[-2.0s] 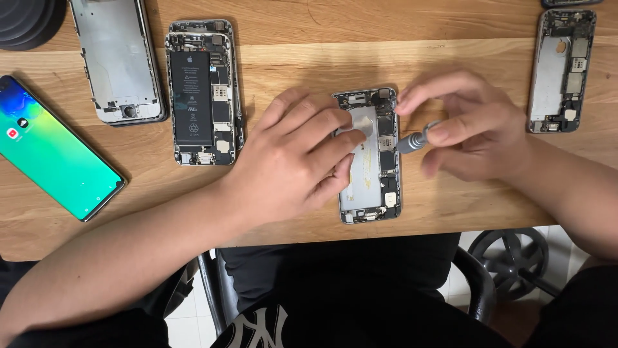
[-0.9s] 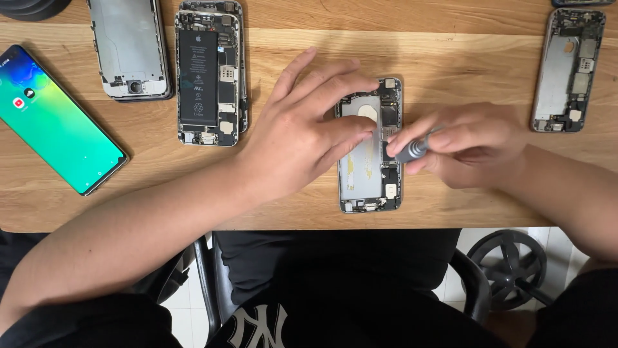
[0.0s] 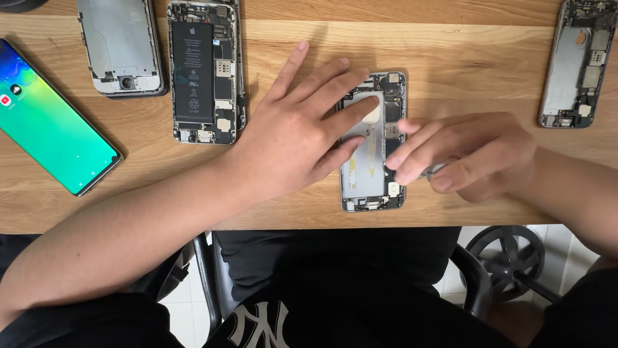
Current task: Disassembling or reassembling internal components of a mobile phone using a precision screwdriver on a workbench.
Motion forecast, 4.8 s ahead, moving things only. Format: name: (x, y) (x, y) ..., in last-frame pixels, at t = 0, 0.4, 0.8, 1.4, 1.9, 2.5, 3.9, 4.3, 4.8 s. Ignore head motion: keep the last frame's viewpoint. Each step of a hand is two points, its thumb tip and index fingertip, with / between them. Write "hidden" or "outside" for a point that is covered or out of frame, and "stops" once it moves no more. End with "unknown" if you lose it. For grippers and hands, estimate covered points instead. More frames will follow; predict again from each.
gray precision screwdriver: (425, 171) (413, 167) (402, 160) (401, 164) (400, 169) (404, 173) (406, 170) (414, 150) (401, 157)
left hand: (362, 139)/(375, 104) (360, 142)/(376, 117) (360, 147)/(381, 114) (358, 140)/(379, 106) (359, 138)/(379, 104) (357, 138)/(379, 104) (357, 141)/(379, 103) (355, 140)/(379, 105) (365, 172)/(381, 135)
right hand: (432, 183)/(431, 189) (424, 171)/(425, 181) (407, 156)/(410, 165) (410, 179)/(412, 161) (405, 180)/(407, 173) (403, 195)/(397, 189) (422, 171)/(423, 175) (411, 176)/(431, 144) (408, 156)/(409, 158)

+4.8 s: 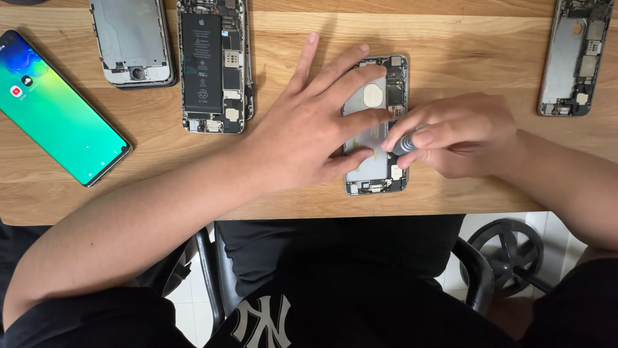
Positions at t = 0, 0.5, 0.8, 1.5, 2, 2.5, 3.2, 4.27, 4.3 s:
gray precision screwdriver: (408, 143) (410, 137) (408, 142) (416, 158) (426, 129) (423, 130) (420, 151) (416, 140) (417, 141)
left hand: (371, 159)/(387, 123) (371, 158)/(388, 127) (372, 158)/(384, 128) (373, 156)/(388, 122) (377, 162)/(394, 132) (383, 134)/(375, 127) (368, 155)/(389, 140) (371, 149)/(390, 138) (371, 149)/(389, 138)
right hand: (413, 143)/(417, 142) (415, 156)/(417, 128) (408, 156)/(411, 133) (414, 192)/(429, 167) (418, 153)/(452, 114) (427, 149)/(442, 123) (414, 186)/(433, 160) (419, 146)/(437, 143) (422, 130)/(438, 141)

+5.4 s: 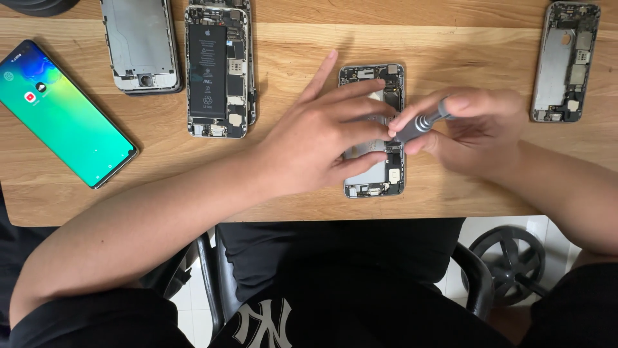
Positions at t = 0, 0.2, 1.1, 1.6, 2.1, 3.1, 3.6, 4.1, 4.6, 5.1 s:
gray precision screwdriver: (422, 123) (427, 120) (402, 179) (405, 189) (415, 190) (401, 179) (434, 112) (405, 174) (399, 182) (416, 190)
left hand: (381, 161)/(392, 144) (390, 151)/(391, 144) (364, 217)/(399, 134) (361, 216)/(402, 134) (360, 212)/(400, 131) (362, 214)/(402, 134) (393, 151)/(389, 140) (381, 150)/(389, 129) (374, 155)/(386, 140) (371, 154)/(386, 139)
right hand: (410, 151)/(449, 108) (406, 146)/(468, 103) (419, 184)/(411, 175) (401, 214)/(397, 195) (409, 213)/(417, 204) (412, 187)/(403, 185) (409, 136)/(479, 89) (418, 175)/(421, 167) (396, 201)/(407, 184) (414, 209)/(415, 203)

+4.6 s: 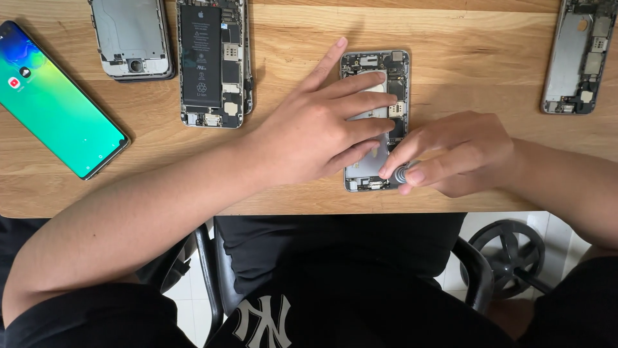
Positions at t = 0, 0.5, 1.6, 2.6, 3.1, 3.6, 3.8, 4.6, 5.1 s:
gray precision screwdriver: (403, 174) (421, 182) (407, 190) (416, 157) (440, 95) (463, 88) (469, 83) (394, 173) (391, 172)
left hand: (377, 146)/(390, 130) (374, 145)/(390, 129) (378, 144)/(390, 128) (377, 147)/(391, 129) (391, 134)/(389, 129) (388, 143)/(397, 120) (368, 216)/(407, 90) (345, 204)/(394, 80) (346, 199)/(393, 77)
right hand: (399, 194)/(411, 176) (418, 202)/(420, 196) (420, 185)/(420, 211) (427, 160)/(435, 145) (417, 122)/(490, 71) (442, 110)/(518, 62) (446, 109)/(524, 53) (401, 175)/(379, 172) (399, 176)/(377, 170)

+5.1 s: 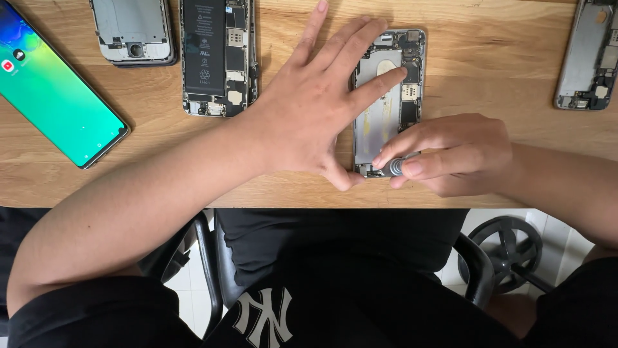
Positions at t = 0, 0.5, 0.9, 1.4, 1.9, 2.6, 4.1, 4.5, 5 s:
gray precision screwdriver: (397, 166) (406, 181) (405, 174) (403, 174) (423, 134) (498, 37) (412, 166) (412, 173) (428, 193)
open phone chassis with yellow adhesive marks and no battery: (388, 103) (388, 104) (387, 103) (389, 103) (389, 103) (415, 128) (388, 103) stops
left hand: (350, 194)/(403, 68) (350, 199)/(403, 68) (351, 195)/(405, 67) (351, 197)/(404, 68) (357, 197)/(409, 72) (441, 226)/(429, 208) (372, 96)/(390, 52) (369, 97)/(379, 60) (368, 96)/(379, 59)
right hand: (405, 171)/(383, 165) (429, 204)/(417, 197) (402, 210)/(418, 188) (425, 184)/(414, 189) (420, 151)/(455, 120) (461, 60)/outside (400, 185)/(422, 168) (407, 190)/(416, 180) (442, 206)/(429, 211)

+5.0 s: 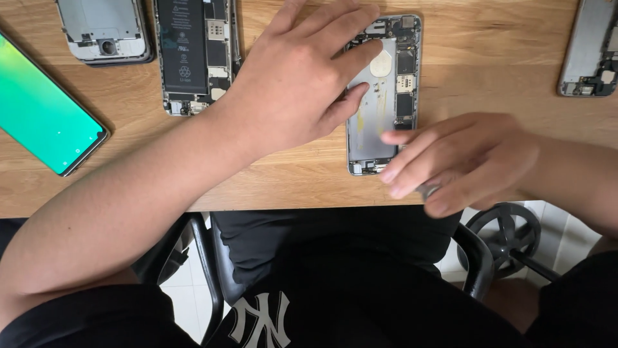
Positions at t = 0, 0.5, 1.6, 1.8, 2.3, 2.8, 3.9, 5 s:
gray precision screwdriver: (427, 190) (412, 173) (412, 155) (434, 97) (404, 150) (460, 69) (412, 163) (416, 185)
left hand: (363, 88)/(373, 48) (363, 89)/(374, 49) (361, 90)/(377, 49) (376, 97)/(391, 66) (365, 94)/(375, 65) (397, 133)/(411, 106) (344, 92)/(389, 87) (361, 193)/(413, 72)
right hand: (442, 203)/(427, 209) (410, 202)/(423, 189) (430, 157)/(436, 149) (417, 116)/(474, 65) (401, 176)/(404, 140) (428, 104)/(525, 35) (403, 183)/(422, 169) (442, 191)/(422, 203)

